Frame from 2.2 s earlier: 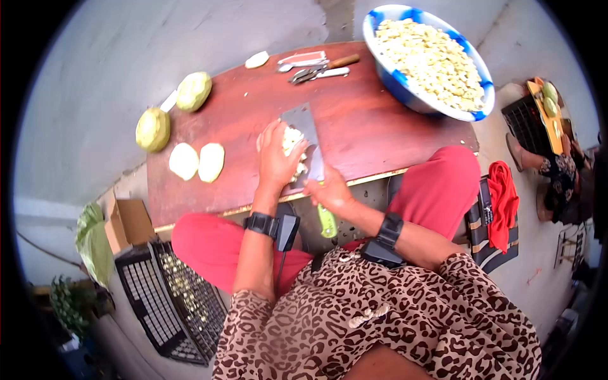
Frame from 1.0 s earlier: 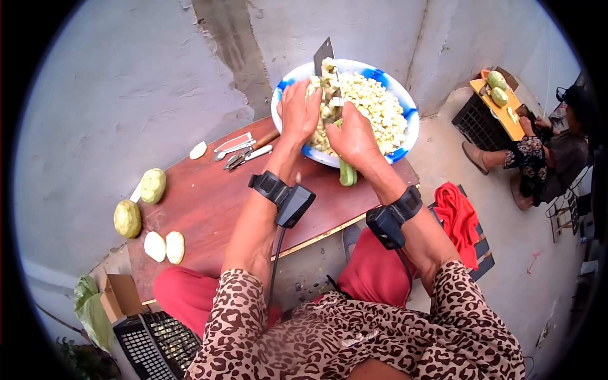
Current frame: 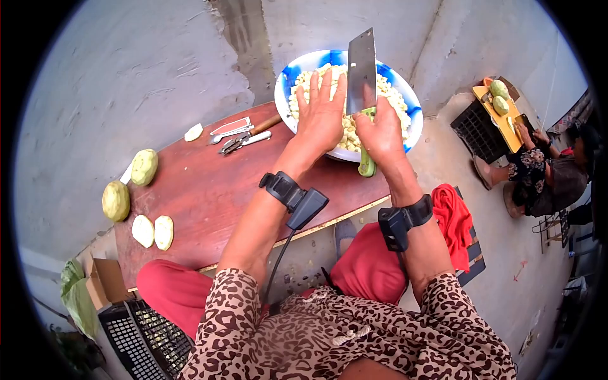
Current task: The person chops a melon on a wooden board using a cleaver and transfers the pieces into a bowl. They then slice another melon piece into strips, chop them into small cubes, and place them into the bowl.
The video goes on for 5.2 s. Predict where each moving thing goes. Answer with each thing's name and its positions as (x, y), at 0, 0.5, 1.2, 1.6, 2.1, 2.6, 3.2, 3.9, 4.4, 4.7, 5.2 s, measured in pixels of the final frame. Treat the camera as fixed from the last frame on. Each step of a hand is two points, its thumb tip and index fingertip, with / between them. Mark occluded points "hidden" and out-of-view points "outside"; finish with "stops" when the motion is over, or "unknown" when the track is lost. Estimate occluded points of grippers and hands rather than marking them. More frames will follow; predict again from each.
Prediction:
cleaver with green handle: (362, 85) (348, 108) (289, 183) (282, 188) (249, 170) (269, 213) (278, 211) (289, 210) (283, 205) (264, 206) (262, 204)
left hand: (331, 113)/(344, 79) (257, 149)/(254, 138) (242, 243)/(242, 237) (129, 226)/(122, 221) (305, 158)/(299, 135) (205, 241)/(199, 229) (204, 263)/(199, 246) (212, 271)/(209, 252) (180, 251)/(177, 248) (128, 250)/(121, 243) (176, 236)/(157, 228)
right hand: (359, 113)/(364, 97) (345, 113)/(341, 112) (292, 194)/(289, 191) (291, 206)/(290, 196) (282, 211)/(276, 203) (284, 227)/(282, 221) (294, 225)/(292, 213) (308, 218)/(307, 202) (306, 217)/(308, 202) (296, 218)/(297, 204) (298, 217)/(297, 202)

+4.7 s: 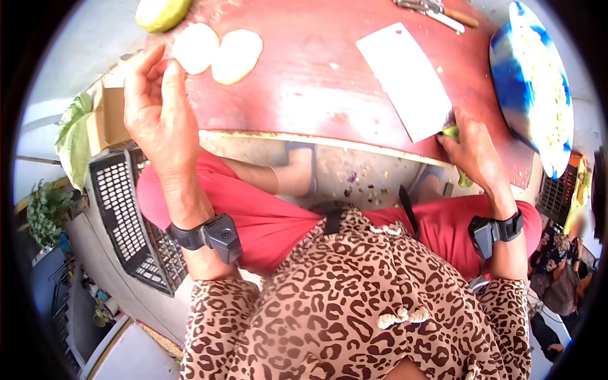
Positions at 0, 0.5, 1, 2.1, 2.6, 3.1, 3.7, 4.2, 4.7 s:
cleaver with green handle: (414, 95) (413, 92) (421, 98) (415, 84) (410, 86) (416, 79) (408, 88) stops
peeled melon slice: (237, 56) (250, 51) (248, 50) (369, 88) (376, 84) (368, 89) (369, 87) (377, 89) (377, 86)
left hand: (174, 61)/(165, 46) (264, 66)/(235, 46) (264, 63)/(229, 51) (377, 113)/(361, 77) (377, 106)/(380, 80) (350, 75)/(332, 50) (362, 113)/(360, 80) (381, 110)/(379, 80) (380, 108)/(383, 81)
right hand: (447, 136)/(454, 122) (446, 136)/(453, 120) (449, 135)/(458, 122) (442, 131)/(449, 121) (432, 134)/(441, 126) (439, 129)/(449, 125) (434, 133)/(444, 130) (434, 138)/(445, 134) (437, 142)/(447, 139)

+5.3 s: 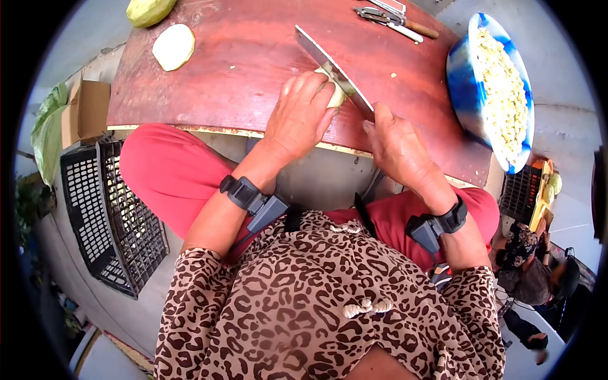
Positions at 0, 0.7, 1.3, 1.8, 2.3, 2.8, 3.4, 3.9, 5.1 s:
cleaver with green handle: (345, 84) (344, 93) (347, 92) (336, 88) (345, 98) (333, 89) (340, 103) (336, 93) (335, 106)
left hand: (331, 111)/(334, 85) (329, 110)/(330, 85) (326, 114)/(327, 89) (326, 114)/(329, 90) (321, 114)/(324, 92) (319, 115)/(325, 94) (318, 115)/(321, 96) (316, 117)/(321, 97) (309, 116)/(312, 98)
right hand: (368, 127)/(381, 123) (371, 137)/(383, 132) (374, 137)/(388, 130) (366, 131)/(375, 124) (375, 143)/(388, 136) (359, 130)/(371, 124) (378, 144)/(384, 139) (362, 135)/(371, 128) (368, 148)/(378, 140)

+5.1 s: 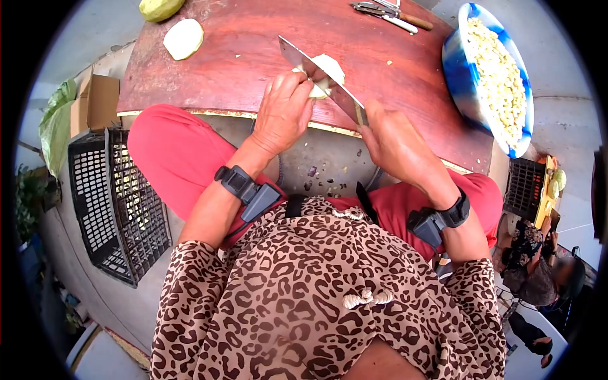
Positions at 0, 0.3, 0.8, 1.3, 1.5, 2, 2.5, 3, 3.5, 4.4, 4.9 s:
cleaver with green handle: (333, 88) (326, 88) (328, 84) (320, 88) (323, 88) (324, 92) (323, 89) (315, 93) (319, 89) (345, 71) (371, 62)
left hand: (309, 101)/(311, 83) (309, 102)/(312, 85) (305, 102)/(308, 85) (304, 102)/(308, 85) (304, 102)/(308, 85) (303, 100)/(305, 85) (299, 99)/(300, 84) (297, 98)/(300, 88) (293, 96)/(295, 86) (303, 98)/(300, 74) (335, 102)/(343, 76)
right hand: (366, 129)/(375, 120) (363, 127)/(367, 123) (359, 123)/(368, 117) (355, 126)/(360, 121) (354, 126)/(360, 121) (366, 133)/(365, 125) (357, 126)/(359, 120) (359, 136)/(358, 128) (356, 131)/(359, 123) (368, 118)/(376, 111) (388, 106)/(394, 104)

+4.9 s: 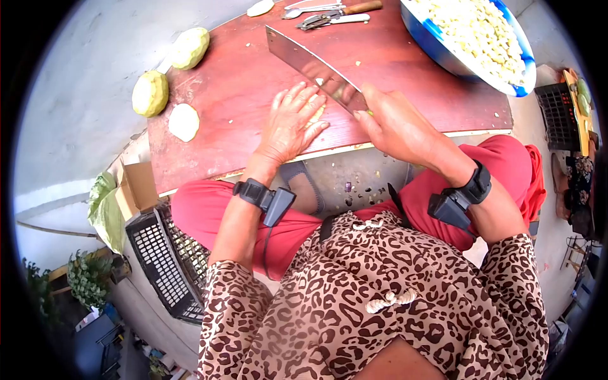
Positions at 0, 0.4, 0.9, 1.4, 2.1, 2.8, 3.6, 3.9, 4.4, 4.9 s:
cleaver with green handle: (328, 79) (321, 83) (321, 90) (322, 96) (315, 97) (312, 95) (308, 103) (310, 105) (312, 96) (308, 101)
peeled melon slice: (310, 109) (294, 103) (292, 106) (292, 111) (291, 110) (292, 110) (296, 108) stops
left hand: (327, 125)/(323, 97) (313, 98)/(288, 86) (297, 100)/(280, 87) (308, 133)/(276, 93) (310, 129)/(275, 97) (305, 127)/(272, 97) (309, 122)/(287, 96) (312, 120)/(293, 97) stops
right hand: (364, 113)/(370, 107) (359, 116)/(366, 109) (361, 118)/(363, 114) (359, 125)/(366, 117) (357, 129)/(360, 123) (349, 127)/(355, 119) (347, 139)/(356, 131) (350, 143)/(356, 137) (345, 129)/(351, 122) (341, 136)/(351, 129)

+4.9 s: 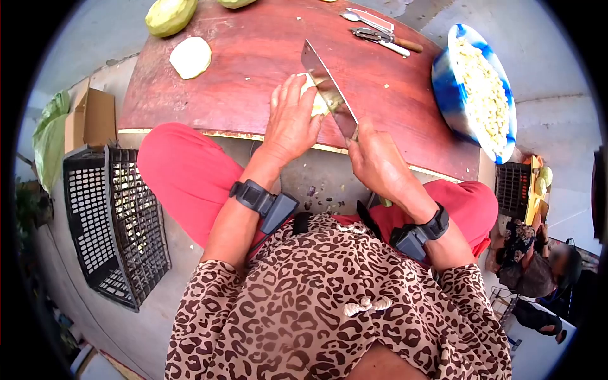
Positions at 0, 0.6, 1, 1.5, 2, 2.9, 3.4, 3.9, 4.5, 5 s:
cleaver with green handle: (335, 98) (327, 90) (328, 93) (322, 96) (328, 88) (318, 92) (319, 98) (318, 100) (316, 95) (312, 100)
peeled melon slice: (314, 96) (311, 96) (311, 97) (311, 98) (311, 98) (306, 100) (301, 98) stops
left hand: (318, 116)/(314, 87) (315, 117)/(311, 87) (310, 116)/(305, 85) (311, 117)/(309, 87) (308, 115)/(303, 85) (306, 117)/(301, 89) (301, 110)/(292, 75) (303, 118)/(298, 89) (299, 119)/(297, 91) (297, 116)/(291, 90)
right hand: (352, 143)/(363, 141) (340, 132)/(351, 128) (342, 138)/(352, 135) (340, 139)/(348, 137) (338, 134)/(350, 130) (330, 133)/(338, 122) (334, 143)/(345, 137) (334, 144)/(345, 139) (328, 139)/(339, 137) (331, 145)/(339, 137)

